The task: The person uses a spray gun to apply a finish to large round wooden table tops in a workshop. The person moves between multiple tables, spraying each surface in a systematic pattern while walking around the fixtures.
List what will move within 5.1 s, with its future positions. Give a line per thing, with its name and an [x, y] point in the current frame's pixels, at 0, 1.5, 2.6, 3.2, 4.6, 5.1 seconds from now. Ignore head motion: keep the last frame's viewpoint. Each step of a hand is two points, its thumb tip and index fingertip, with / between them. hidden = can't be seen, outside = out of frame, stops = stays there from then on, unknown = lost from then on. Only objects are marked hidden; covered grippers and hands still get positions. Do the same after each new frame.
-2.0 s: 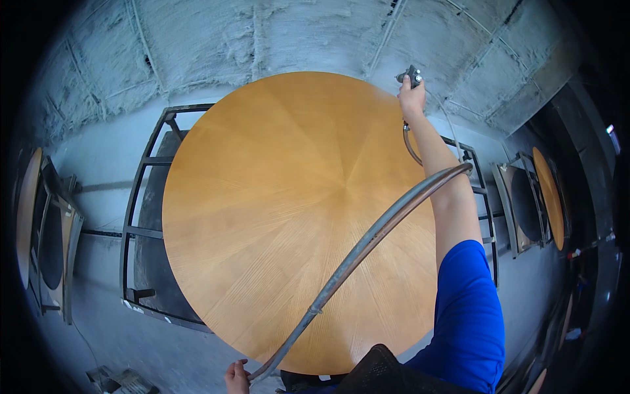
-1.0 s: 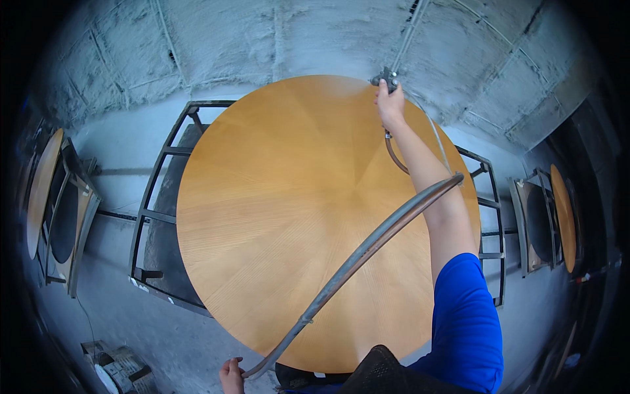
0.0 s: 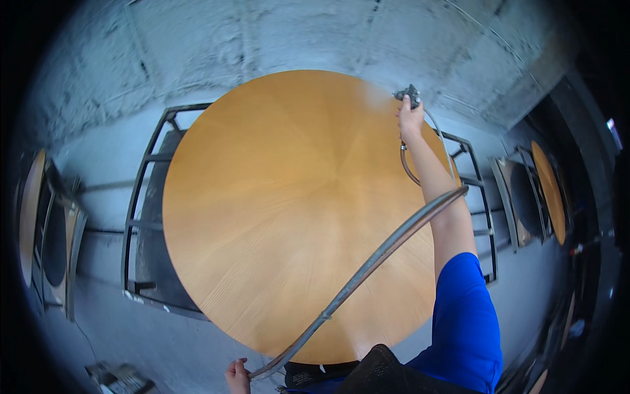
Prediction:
metal spray gun: [409, 96] [416, 110] [360, 105] [234, 93] [450, 155] [279, 117]
long grey and brown spray hose: [369, 266] [367, 271] [344, 281] [293, 274] [387, 299] [299, 303]
left hand: [234, 360]/[242, 362] [249, 370]/[253, 368] [232, 376]/[242, 377] [218, 389]/[226, 389] [246, 369]/[254, 371] [205, 393]/[215, 393]
right hand: [403, 96]/[406, 99] [412, 110]/[415, 109] [357, 106]/[359, 108] [230, 97]/[236, 98] [447, 155]/[449, 153] [274, 121]/[279, 123]

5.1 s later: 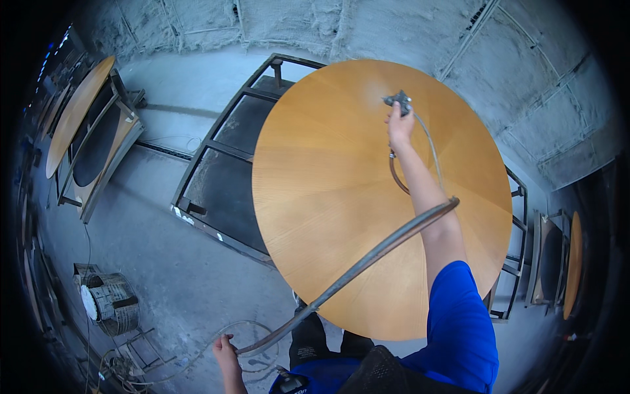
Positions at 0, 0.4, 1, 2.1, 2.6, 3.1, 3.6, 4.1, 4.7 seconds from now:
metal spray gun: [400, 101] [341, 79] [507, 193] [407, 134] [331, 107] [499, 211] [522, 241] [396, 151] [401, 174]
long grey and brown spray hose: [354, 271] [335, 259] [400, 304] [357, 292] [336, 279] [393, 325] [405, 333] [356, 316] [357, 330]
left hand: [222, 334]/[232, 338] [215, 339]/[224, 341] [272, 333]/[274, 331] [234, 348]/[242, 350] [226, 354]/[234, 356] [263, 332]/[268, 332] [284, 319]/[286, 324] [232, 349]/[238, 350] [227, 344]/[233, 345]
right hand: [395, 103]/[397, 106] [337, 82]/[339, 85] [503, 193]/[508, 191] [403, 136]/[403, 137] [328, 113]/[333, 110] [496, 213]/[498, 210] [519, 241]/[523, 242] [392, 157]/[394, 153] [394, 180]/[397, 174]

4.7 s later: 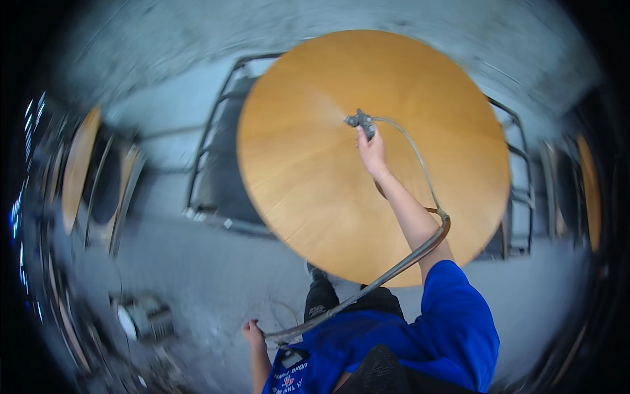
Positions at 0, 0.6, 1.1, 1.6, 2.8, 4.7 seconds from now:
metal spray gun: [362, 122] [526, 185] [417, 148] [272, 145] [467, 176] [438, 202]
long grey and brown spray hose: [372, 287] [408, 294] [380, 307] [349, 305] [392, 303] [384, 334]
left hand: [251, 320]/[257, 322] [293, 289]/[297, 295] [262, 324]/[268, 325] [248, 348]/[255, 348] [289, 303]/[292, 303] [275, 309]/[282, 309]
right hand: [356, 128]/[359, 123] [521, 183]/[528, 186] [410, 149]/[410, 148] [272, 153]/[277, 141] [462, 178]/[459, 177] [434, 206]/[431, 206]

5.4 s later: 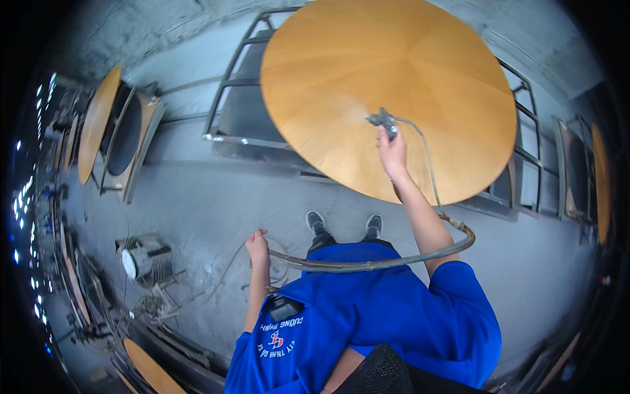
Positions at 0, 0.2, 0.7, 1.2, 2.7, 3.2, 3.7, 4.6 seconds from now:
metal spray gun: [385, 121] [473, 147] [521, 186] [353, 135] [409, 190] [405, 206] [505, 237] [284, 206]
long grey and brown spray hose: [366, 266] [385, 276] [402, 285] [360, 287] [369, 311] [369, 312] [383, 317] [311, 322]
left hand: [257, 231]/[264, 233] [272, 217]/[279, 221] [295, 218]/[301, 223] [247, 249]/[255, 250] [266, 250]/[274, 252] [266, 249]/[274, 252] [289, 231]/[295, 235] [206, 250]/[214, 251]
right hand: [379, 129]/[386, 121] [469, 150]/[475, 148] [517, 185]/[523, 185] [347, 141]/[352, 135] [402, 196]/[404, 191] [398, 213]/[409, 198] [500, 241]/[507, 238] [280, 216]/[288, 197]

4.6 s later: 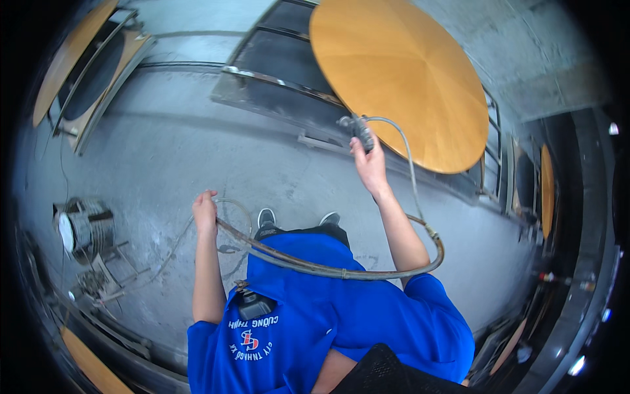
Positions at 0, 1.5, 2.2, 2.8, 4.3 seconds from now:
metal spray gun: [358, 130] [358, 174] [434, 242] [496, 207] [433, 267]
long grey and brown spray hose: [340, 273] [274, 261] [342, 270] [398, 241] [409, 232]
left hand: [207, 190]/[216, 194] [198, 186]/[202, 192] [322, 200]/[317, 205] [380, 179]/[374, 183] [361, 305]/[359, 301]
right hand: [355, 137]/[362, 123] [352, 178]/[362, 172] [432, 248]/[433, 240] [495, 207]/[493, 205] [435, 266]/[436, 267]

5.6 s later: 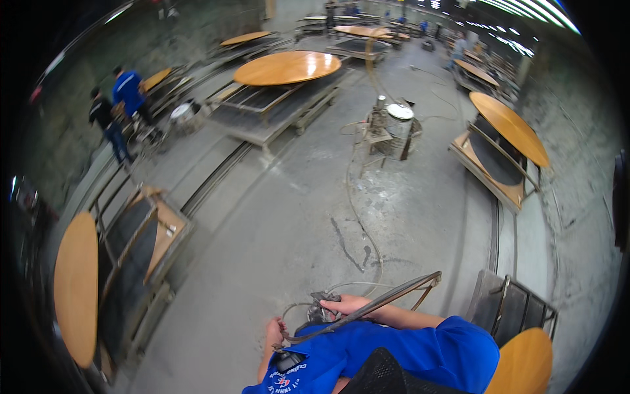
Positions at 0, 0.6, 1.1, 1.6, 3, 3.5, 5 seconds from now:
metal spray gun: [325, 302] [373, 255] [424, 232] [452, 227] [487, 171] [490, 162] [507, 164]
long grey and brown spray hose: [356, 314] [312, 297] [381, 283] [413, 282] [449, 240] [457, 230] [455, 205]
left hand: [278, 317]/[281, 317] [223, 185]/[229, 187] [339, 207]/[340, 210] [381, 217]/[379, 221] [412, 197]/[410, 201] [422, 185]/[421, 190] [446, 193]/[445, 198]
right hand: [320, 302]/[332, 316] [370, 253]/[365, 267] [426, 231]/[418, 246] [451, 224]/[444, 235] [487, 168]/[485, 180] [490, 160]/[488, 170] [511, 158]/[505, 166]

